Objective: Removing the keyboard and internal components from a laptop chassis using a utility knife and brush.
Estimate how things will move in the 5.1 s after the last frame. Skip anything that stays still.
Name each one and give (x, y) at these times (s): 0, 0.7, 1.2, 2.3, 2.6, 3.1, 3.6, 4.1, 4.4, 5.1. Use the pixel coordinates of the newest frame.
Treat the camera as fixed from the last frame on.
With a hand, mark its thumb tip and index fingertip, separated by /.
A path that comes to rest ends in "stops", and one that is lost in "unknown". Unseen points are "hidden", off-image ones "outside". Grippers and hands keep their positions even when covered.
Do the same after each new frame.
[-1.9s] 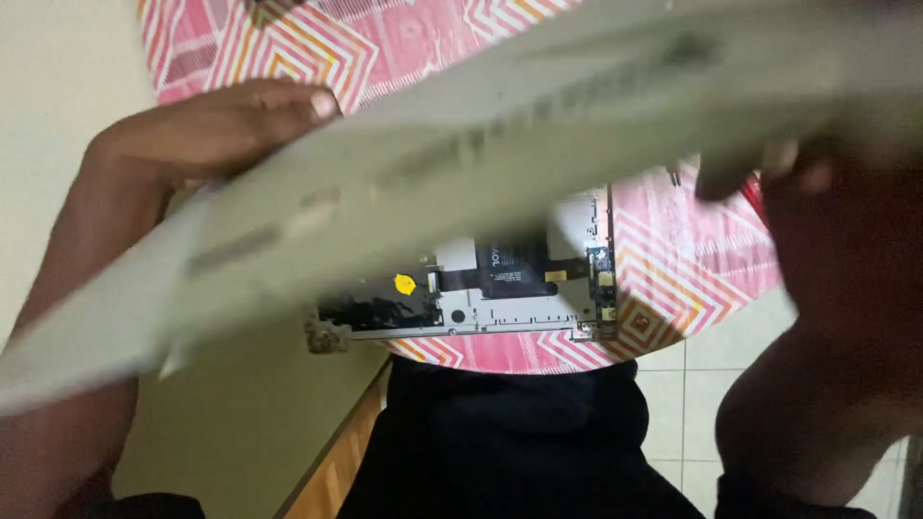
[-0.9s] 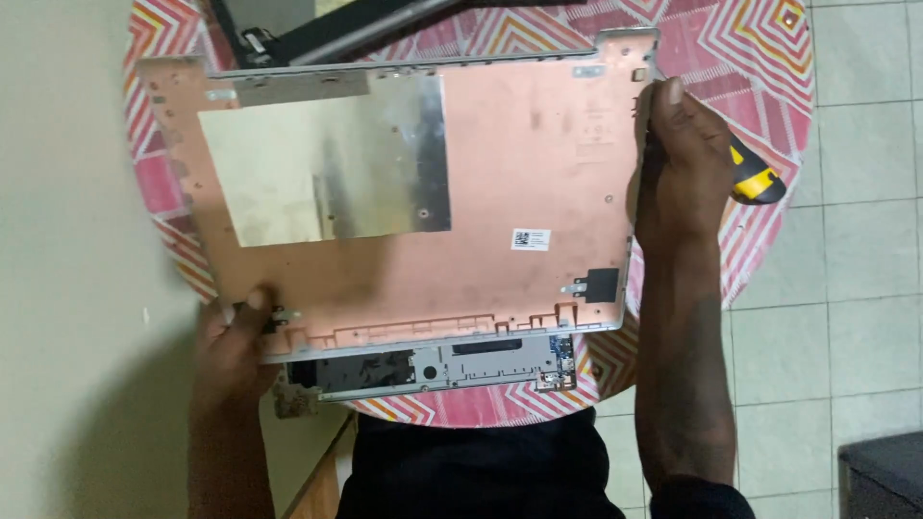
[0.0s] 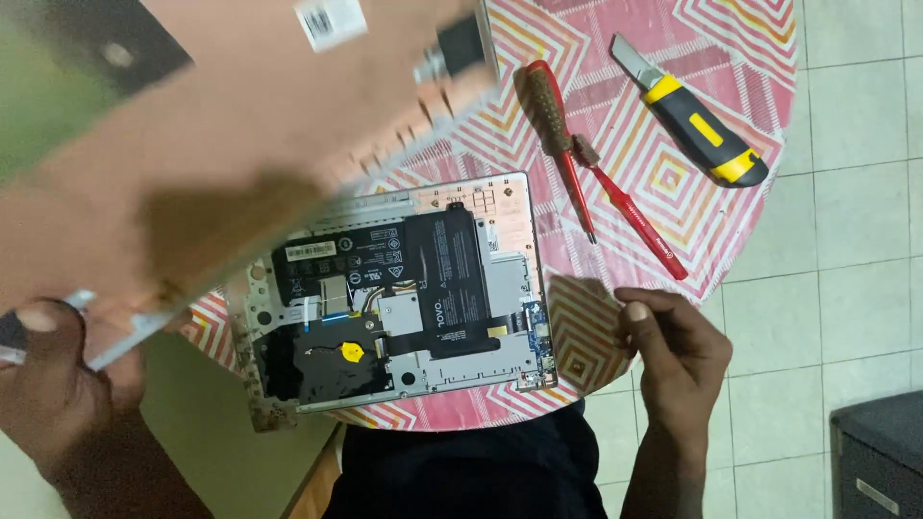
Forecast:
silver laptop bottom cover with copper lining: (187, 101) outside outside outside outside outside stops
left hand: (42, 295)/(71, 279) (121, 124)/(171, 51) (206, 166)/(21, 29) (267, 42)/(280, 41) (273, 34)/(298, 40) (278, 63)/(300, 67) (168, 311)/(150, 294) (273, 331)/(234, 293) (263, 338)/(233, 298) (248, 334)/(237, 308)
right hand: (635, 305)/(624, 297) (478, 94)/(452, 40) outside outside outside outside (525, 260)/(517, 232) (512, 314)/(514, 280) (517, 313)/(514, 280) (519, 300)/(515, 277)

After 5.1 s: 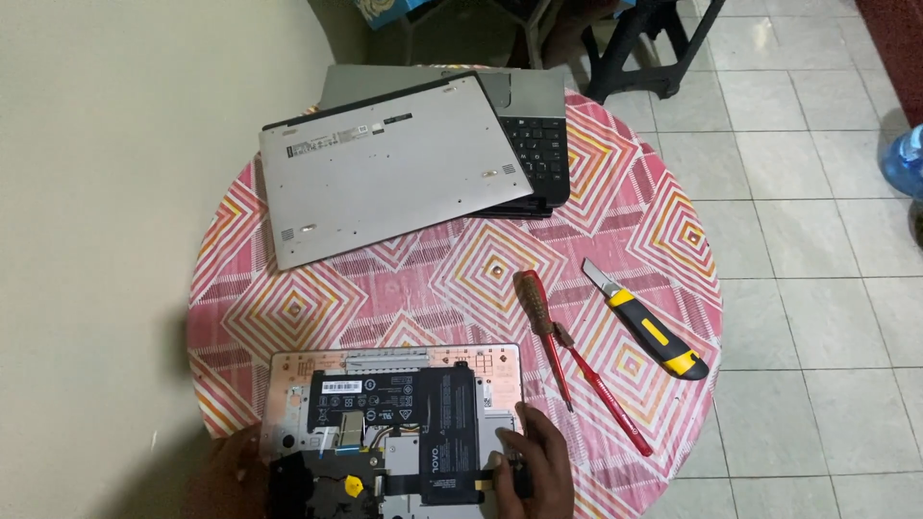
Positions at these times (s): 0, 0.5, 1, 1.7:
left hand: (261, 456)/(259, 429) (268, 456)/(262, 427) (273, 467)/(279, 434) (288, 456)/(269, 437)

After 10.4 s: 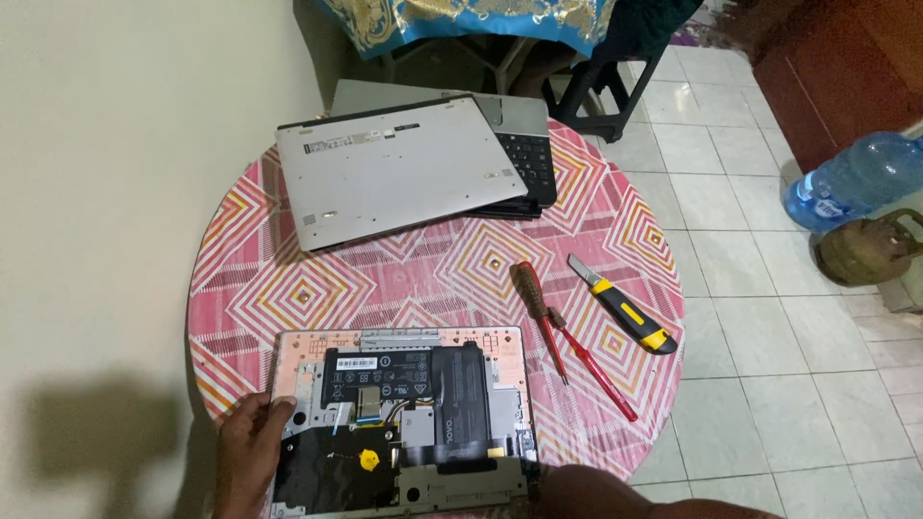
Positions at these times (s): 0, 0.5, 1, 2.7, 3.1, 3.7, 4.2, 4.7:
laptop chassis with keyboard: (401, 421) (403, 425) (410, 408) (437, 374) (437, 374) (429, 377) (426, 385) (410, 400)
red toothbrush: (593, 366) (593, 366) (593, 366) (576, 345) (603, 356) (585, 340) (592, 348) (592, 348)
left hand: (290, 401)/(291, 408) (278, 399)/(286, 398) (286, 393)/(290, 384) unknown

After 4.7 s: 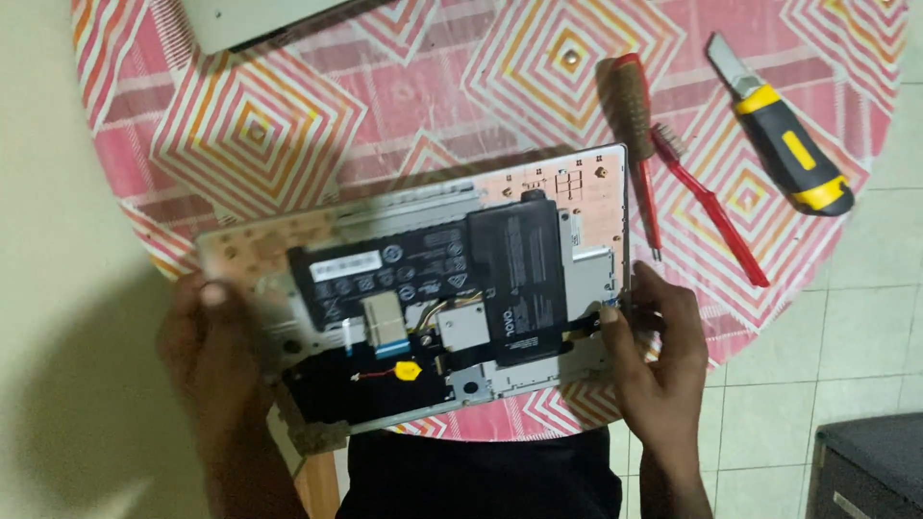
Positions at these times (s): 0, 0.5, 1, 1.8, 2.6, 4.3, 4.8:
laptop chassis with keyboard: (430, 296) (391, 289) (374, 341) (368, 295) (396, 265) (412, 230) (416, 228)
yellow and black utility knife: (783, 133) (783, 133) (783, 133) (783, 133) (783, 133) (661, 315) (663, 299)
left hand: (213, 288)/(240, 307) (26, 305)/(62, 295) (67, 369)/(66, 300) (173, 277)/(162, 231) (293, 120)/(300, 106) (519, 126)/(478, 60) unknown
right hand: (613, 314)/(631, 272) (647, 300)/(671, 288) (695, 418)/(664, 356) (535, 424)/(537, 428) (437, 464)/(421, 450) (684, 346)/(685, 312) (653, 317)/(677, 274)

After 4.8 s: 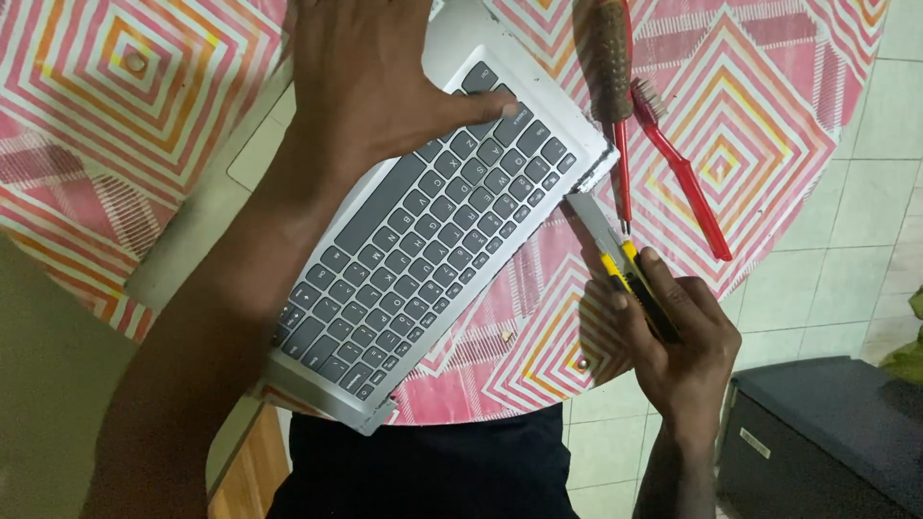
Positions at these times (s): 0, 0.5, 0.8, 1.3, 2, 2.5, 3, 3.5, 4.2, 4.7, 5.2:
laptop chassis with keyboard: (359, 194) (364, 191) (371, 191) (377, 189) (377, 191) (377, 191) (374, 194) (373, 193) (366, 189) (324, 193) (321, 196)
yellow and black utility knife: (629, 274) (623, 271) (622, 273) (624, 270) (633, 295) (635, 286) (623, 275) (619, 277) (614, 292) (550, 356) (538, 351)
right hand: (621, 296)/(649, 251) (622, 296)/(644, 246) (621, 299)/(644, 251) (621, 299)/(645, 250) (627, 317)/(657, 276) (630, 306)/(658, 268) (619, 299)/(644, 255) (619, 303)/(638, 257) (613, 325)/(639, 271) (542, 392)/(572, 341) (531, 383)/(557, 333)

